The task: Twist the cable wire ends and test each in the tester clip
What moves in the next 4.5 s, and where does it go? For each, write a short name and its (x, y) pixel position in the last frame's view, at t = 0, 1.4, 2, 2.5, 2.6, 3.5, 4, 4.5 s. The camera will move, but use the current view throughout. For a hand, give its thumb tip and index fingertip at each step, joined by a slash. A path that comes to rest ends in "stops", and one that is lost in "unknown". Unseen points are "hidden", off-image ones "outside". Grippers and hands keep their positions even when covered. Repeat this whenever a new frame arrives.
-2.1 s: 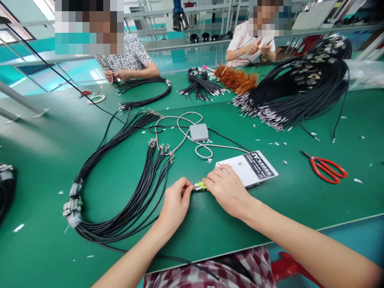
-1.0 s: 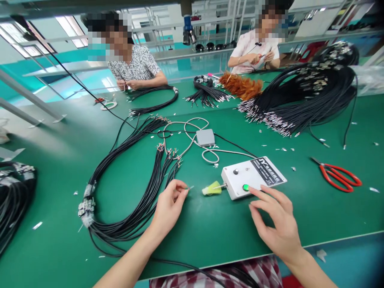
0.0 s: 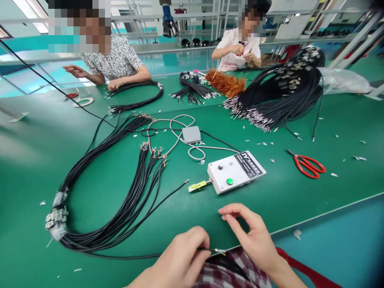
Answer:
left hand: (203, 250)/(205, 257) (201, 220)/(202, 230) (198, 224)/(202, 237) (204, 221)/(200, 226) (201, 215)/(197, 225) (187, 204)/(188, 214) (187, 189)/(185, 199) (188, 187)/(187, 197)
right hand: (227, 215)/(221, 215) (205, 212)/(204, 215) (203, 225)/(205, 232) (196, 226)/(202, 233) (198, 226)/(202, 233) (202, 195)/(199, 194) (202, 181)/(202, 186) (202, 181)/(203, 187)

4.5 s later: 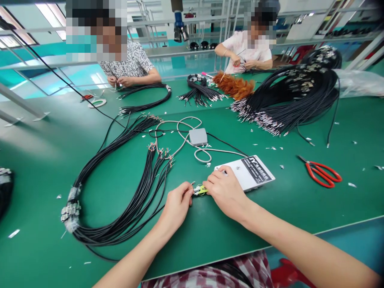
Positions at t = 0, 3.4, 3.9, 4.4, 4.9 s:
tied bundle of black cables: (80, 230) (11, 189) (106, 194) (93, 201) (89, 203)
left hand: (194, 190)/(193, 199) (13, 140)/(68, 146) (181, 219)/(176, 212) (145, 223)/(146, 227) (135, 222)/(142, 220)

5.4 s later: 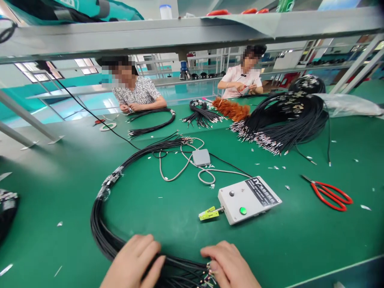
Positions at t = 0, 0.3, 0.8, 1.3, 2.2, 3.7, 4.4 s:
right hand: (210, 263)/(201, 258) (218, 279)/(210, 273) (216, 254)/(214, 262) (215, 238)/(212, 243) (201, 245)/(204, 254) (216, 214)/(209, 209) (215, 209)/(215, 214)

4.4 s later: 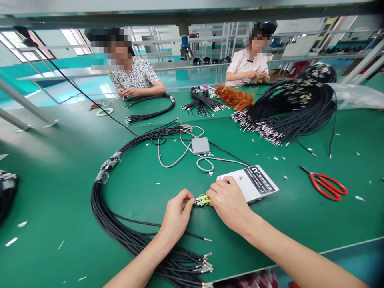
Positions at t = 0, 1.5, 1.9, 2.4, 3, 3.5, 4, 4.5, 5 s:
tied bundle of black cables: (100, 211) (91, 209) (94, 204) (94, 212) (95, 212) (85, 212) (85, 212) (92, 211) (96, 210)
left hand: (195, 198)/(194, 205) (172, 189)/(167, 193) (165, 158)/(158, 147) (192, 236)/(200, 239) (192, 233)/(194, 251) unknown
right hand: (212, 195)/(212, 200) (212, 238)/(207, 242) (213, 235)/(208, 240) (216, 223)/(210, 225) (198, 226)/(197, 230) (191, 227)/(192, 236) unknown

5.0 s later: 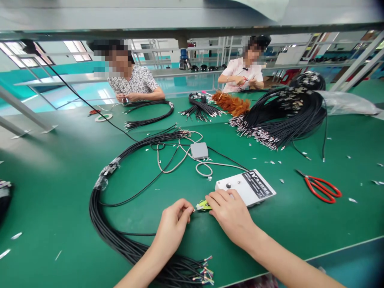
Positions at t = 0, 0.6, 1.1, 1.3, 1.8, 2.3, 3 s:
tied bundle of black cables: (98, 218) (100, 214) (96, 215) (96, 214) (87, 219) (93, 216) (95, 217)
left hand: (194, 206)/(193, 216) (195, 204)/(195, 212) (195, 204)/(194, 213) (192, 205)/(191, 215) (173, 194)/(165, 200) (184, 225)/(185, 223) (163, 196)/(164, 196)
right hand: (210, 202)/(207, 201) (210, 202)/(210, 205) (245, 218)/(240, 217) (245, 218)/(240, 220) unknown

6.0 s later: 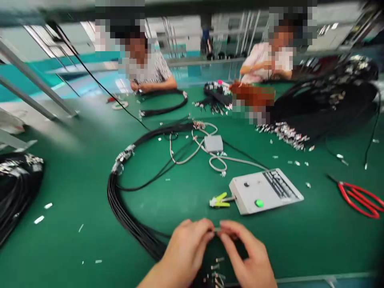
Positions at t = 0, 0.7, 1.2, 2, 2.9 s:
tied bundle of black cables: (117, 202) (131, 199) (132, 194) (132, 195) (124, 201)
left hand: (212, 236)/(217, 240) (212, 230)/(216, 238) (210, 225)/(213, 232) (206, 221)/(209, 226) (206, 211)/(207, 221)
right hand: (226, 238)/(224, 226) (223, 224)/(219, 227) (218, 223)/(216, 228) (211, 221)/(214, 233) (225, 205)/(224, 202)

